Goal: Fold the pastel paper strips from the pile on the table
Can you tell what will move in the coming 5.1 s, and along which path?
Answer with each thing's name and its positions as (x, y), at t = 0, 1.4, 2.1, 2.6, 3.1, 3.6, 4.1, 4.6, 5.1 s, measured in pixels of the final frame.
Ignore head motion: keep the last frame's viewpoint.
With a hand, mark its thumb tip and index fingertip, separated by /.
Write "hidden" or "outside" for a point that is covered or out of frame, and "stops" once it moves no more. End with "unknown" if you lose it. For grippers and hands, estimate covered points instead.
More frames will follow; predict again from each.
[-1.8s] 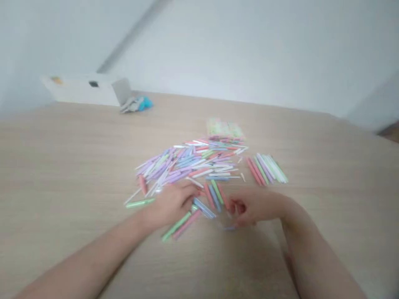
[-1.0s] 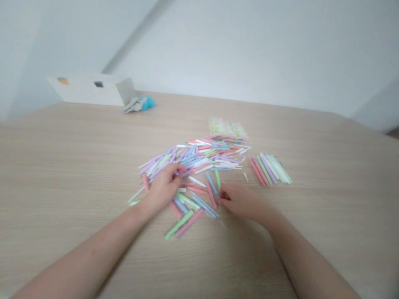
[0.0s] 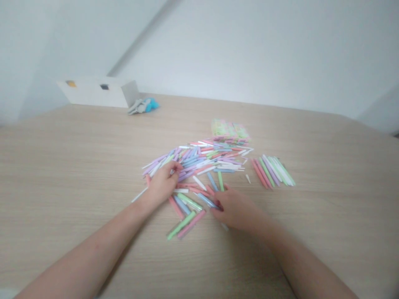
light blue pen barrel: (209, 202) (201, 183) (183, 171) (193, 176) (206, 198) (204, 200) stops
left hand: (178, 172)/(182, 170) (198, 186)/(204, 183) (188, 172)/(188, 169) (192, 180)/(194, 181) (202, 206)/(205, 197) (202, 210)/(205, 201) stops
right hand: (215, 207)/(216, 210) (214, 188)/(211, 185) (227, 226)/(228, 228) (228, 214)/(230, 218) (233, 180)/(232, 181) (218, 158)/(213, 158) (222, 158)/(217, 157) (223, 164)/(219, 162) (219, 165)/(216, 165)

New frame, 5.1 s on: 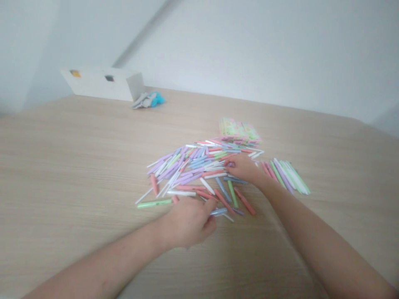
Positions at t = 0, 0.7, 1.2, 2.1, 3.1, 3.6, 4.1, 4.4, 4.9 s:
light blue pen barrel: (218, 213) (218, 212) (212, 195) (204, 196) (197, 191) (196, 192) (198, 193) (201, 197) (202, 198)
left hand: (211, 218)/(213, 210) (212, 218)/(213, 209) (206, 200)/(210, 198) (217, 201)/(218, 205) (212, 196)/(215, 194) (213, 197)/(214, 192) (215, 199)/(216, 196) (217, 205)/(217, 199) (217, 206)/(216, 203)
right hand: (227, 167)/(224, 167) (225, 164)/(223, 166) (230, 162)/(229, 167) (220, 207)/(215, 201) (227, 202)/(227, 200) (228, 201)/(230, 200) (225, 202)/(228, 200) (221, 206)/(220, 204) (219, 211)/(214, 212)

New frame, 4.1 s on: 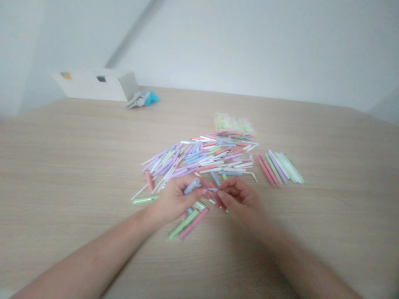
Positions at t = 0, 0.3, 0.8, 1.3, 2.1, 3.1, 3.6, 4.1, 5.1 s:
light blue pen barrel: (191, 186) (195, 189) (196, 190) (196, 188) (201, 186) (202, 189) (202, 191) (201, 190) (208, 187)
small blue pen plunger: (213, 190) (211, 193) (211, 197) (214, 193) (217, 188) (217, 189) (220, 192) (221, 192) (231, 181)
left hand: (208, 191)/(210, 188) (210, 196)/(211, 190) (211, 197)/(210, 194) (212, 199)/(212, 192) (206, 186)/(213, 191) (204, 191)/(212, 186) (207, 191)/(214, 186) (205, 187)/(208, 173) (206, 190)/(198, 187)
right hand: (218, 192)/(221, 191) (214, 197)/(214, 196) (213, 202)/(208, 204) (215, 196)/(210, 198) (220, 194)/(215, 192) (217, 194)/(213, 194) (217, 193)/(215, 190) (220, 195)/(216, 185) (235, 181)/(236, 178)

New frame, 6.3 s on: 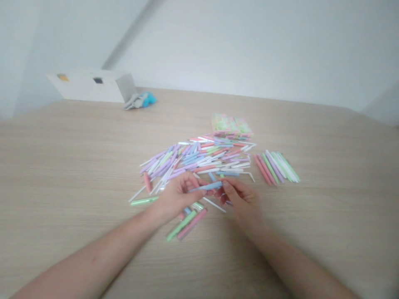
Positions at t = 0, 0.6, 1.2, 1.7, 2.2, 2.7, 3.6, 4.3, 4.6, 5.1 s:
light blue pen barrel: (208, 188) (208, 182) (188, 169) (189, 169) (190, 170) (200, 178) (211, 190) (211, 194) stops
thin white pen refill: (213, 203) (213, 203) (213, 203) (206, 200) (215, 187) (218, 192) (231, 180) (228, 182) stops
left hand: (209, 192)/(199, 190) (208, 190)/(214, 184) (194, 171)/(195, 170) (195, 172)/(195, 170) (194, 174)/(195, 173) (202, 185)/(206, 183) (209, 197)/(215, 195) stops
right hand: (224, 183)/(217, 181) (231, 181)/(225, 174) (217, 192)/(215, 194) (213, 202)/(211, 204) (217, 195)/(213, 188) (218, 196)/(216, 193) (226, 184)/(225, 184) (220, 187)/(219, 191) (219, 186)/(219, 192) (216, 188)/(215, 193)

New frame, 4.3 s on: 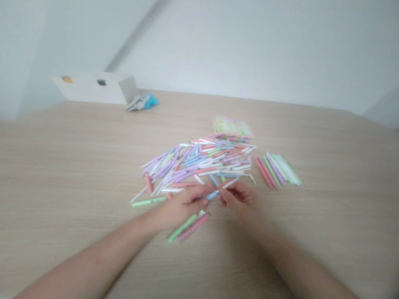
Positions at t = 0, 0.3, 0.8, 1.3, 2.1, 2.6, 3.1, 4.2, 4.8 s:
light blue pen barrel: (212, 196) (211, 195) (209, 196) (191, 170) (179, 160) (185, 164) (200, 186) (200, 192) (200, 195)
thin white pen refill: (229, 184) (229, 185) (226, 185) (199, 159) (183, 142) (191, 149) (212, 178) (219, 186) (217, 190)
left hand: (210, 201)/(217, 197) (209, 201)/(219, 194) (208, 201)/(217, 195) (193, 175)/(197, 173) (183, 165)/(184, 151) (188, 169)/(190, 158) (204, 190)/(214, 183) (207, 195)/(218, 192) (207, 198)/(219, 194)
right hand: (221, 189)/(220, 193) (220, 188)/(220, 194) (217, 190)/(216, 195) (239, 174)/(236, 173) (220, 190)/(219, 189) (214, 191)/(212, 188) (232, 177)/(231, 174) (238, 182)/(235, 178) (229, 190)/(226, 191)

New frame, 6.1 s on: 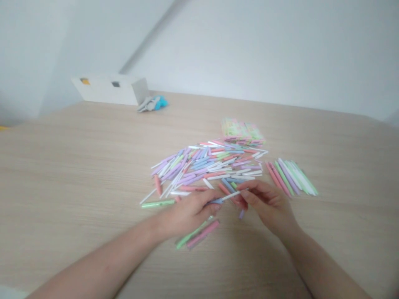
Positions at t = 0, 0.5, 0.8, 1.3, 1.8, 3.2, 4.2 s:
light blue pen barrel: (215, 202) (217, 202) (216, 198) (207, 182) (198, 172) (191, 166) (206, 193)
thin white pen refill: (231, 195) (234, 195) (230, 191) (215, 170) (203, 158) (196, 151) (223, 189)
light blue tapered pen barrel: (193, 213) (193, 213) (193, 213) (193, 213) (193, 213) (190, 208) (268, 185)
left hand: (218, 206)/(227, 203) (219, 207)/(226, 206) (218, 203)/(225, 204) (211, 186)/(217, 184) (203, 174)/(206, 174) (195, 167)/(200, 167) (213, 196)/(225, 188)
right hand: (241, 192)/(238, 190) (245, 193)/(238, 185) (256, 186)/(249, 181) (260, 179)/(256, 178) (254, 164)/(247, 162) (199, 210)/(201, 209) (256, 186)/(256, 181)

